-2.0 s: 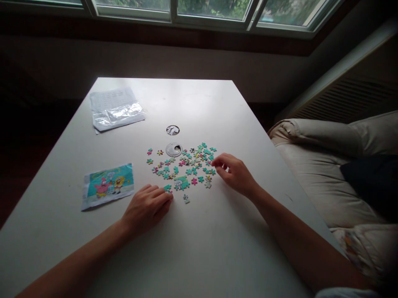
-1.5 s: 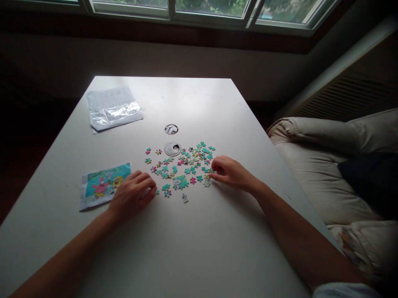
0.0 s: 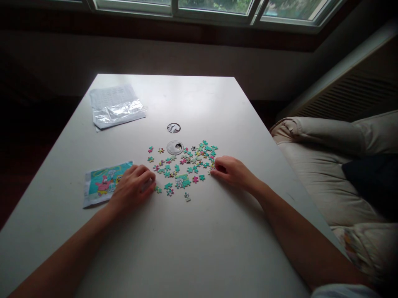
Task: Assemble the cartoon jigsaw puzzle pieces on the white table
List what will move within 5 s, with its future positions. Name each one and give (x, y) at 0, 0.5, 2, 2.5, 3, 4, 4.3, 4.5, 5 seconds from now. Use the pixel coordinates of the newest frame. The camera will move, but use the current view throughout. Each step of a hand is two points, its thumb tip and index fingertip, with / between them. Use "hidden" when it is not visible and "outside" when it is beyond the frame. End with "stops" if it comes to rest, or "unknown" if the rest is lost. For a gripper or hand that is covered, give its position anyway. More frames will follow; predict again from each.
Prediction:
cartoon reference picture sheet: (108, 183) (108, 183) (123, 175) (124, 173) stops
left hand: (155, 182)/(154, 182) (157, 184)/(159, 183) (162, 187)/(163, 181) (157, 182)/(157, 179) (161, 186)/(163, 180) (166, 195)/(172, 190) stops
right hand: (212, 172)/(220, 172) (212, 167)/(219, 171) (212, 167)/(219, 171) (212, 167)/(219, 171) (211, 167)/(219, 171) (212, 166)/(215, 168) (207, 162)/(205, 152) (209, 161)/(207, 158) (212, 162)/(207, 159)

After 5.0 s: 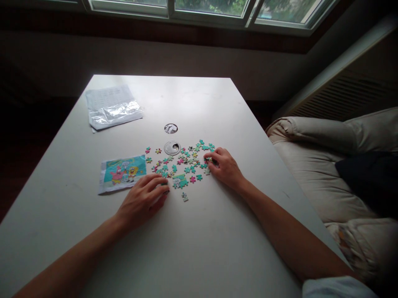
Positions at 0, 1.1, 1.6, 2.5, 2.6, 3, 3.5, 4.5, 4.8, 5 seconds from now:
teal and pink puzzle piece: hidden (205, 163) (206, 165) (178, 198) (178, 199) (176, 201) (177, 201) (176, 192) stops
left hand: (164, 196)/(171, 191) (165, 196)/(171, 190) (165, 196)/(172, 190) (164, 193)/(170, 188) (164, 193)/(170, 188) (164, 193)/(170, 187) (177, 222)/(183, 212) (173, 212)/(178, 201) stops
right hand: (209, 161)/(204, 159) (205, 165)/(201, 164) (206, 166)/(206, 165) (180, 201)/(175, 197) (179, 201)/(176, 198) (184, 191)/(179, 190) stops

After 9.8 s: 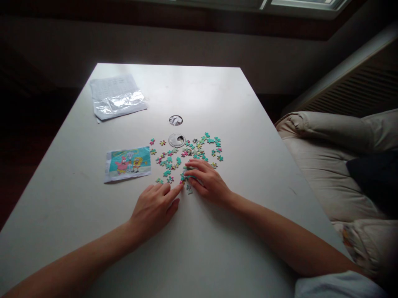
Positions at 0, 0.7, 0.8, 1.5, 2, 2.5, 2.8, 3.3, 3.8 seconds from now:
right hand: (190, 179)/(184, 176) (188, 184)/(182, 180) (189, 184)/(181, 180) (191, 181)/(186, 178) (196, 178)/(190, 175) (191, 193)/(190, 184) (189, 193)/(189, 184) (190, 189)/(189, 188) (191, 182)/(188, 182)

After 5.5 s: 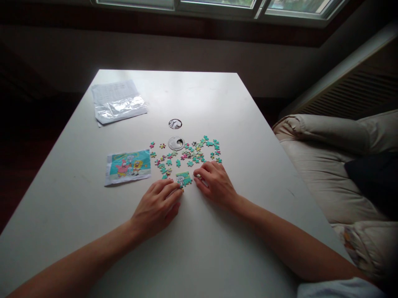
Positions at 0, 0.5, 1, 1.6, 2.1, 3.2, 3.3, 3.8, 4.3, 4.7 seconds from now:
left hand: (177, 202)/(185, 193) (176, 201)/(184, 189) (175, 200)/(183, 187) (175, 200)/(184, 187) (175, 203)/(184, 190) (174, 201)/(184, 188) (174, 200)/(184, 186) (149, 171)/(152, 162) stops
right hand: (196, 178)/(195, 177) (196, 178)/(193, 173) (196, 178)/(192, 171) (195, 178)/(192, 170) (202, 173)/(199, 167) (223, 153)/(217, 152) (222, 154)/(216, 153) (218, 156)/(214, 155) stops

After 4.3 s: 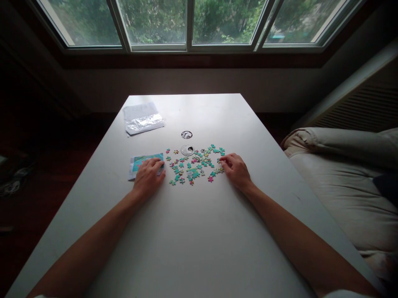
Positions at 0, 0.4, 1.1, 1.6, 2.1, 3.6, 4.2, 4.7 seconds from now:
teal and gray puzzle piece: (182, 180) (182, 180) (182, 180) (182, 180) (182, 180) (181, 184) (182, 186) (185, 188)
left hand: (164, 170)/(166, 164) (166, 171)/(168, 163) (167, 172)/(170, 164) (167, 173)/(170, 164) (167, 172)/(170, 164) (182, 186)/(183, 184) (180, 188)/(183, 184) (182, 189)/(184, 188)
right hand: (223, 161)/(219, 161) (222, 162)/(219, 161) (220, 162)/(218, 163) (220, 162)/(217, 163) (219, 163)/(216, 163) (218, 165)/(214, 165) (217, 166)/(213, 166) (215, 168)/(211, 167)

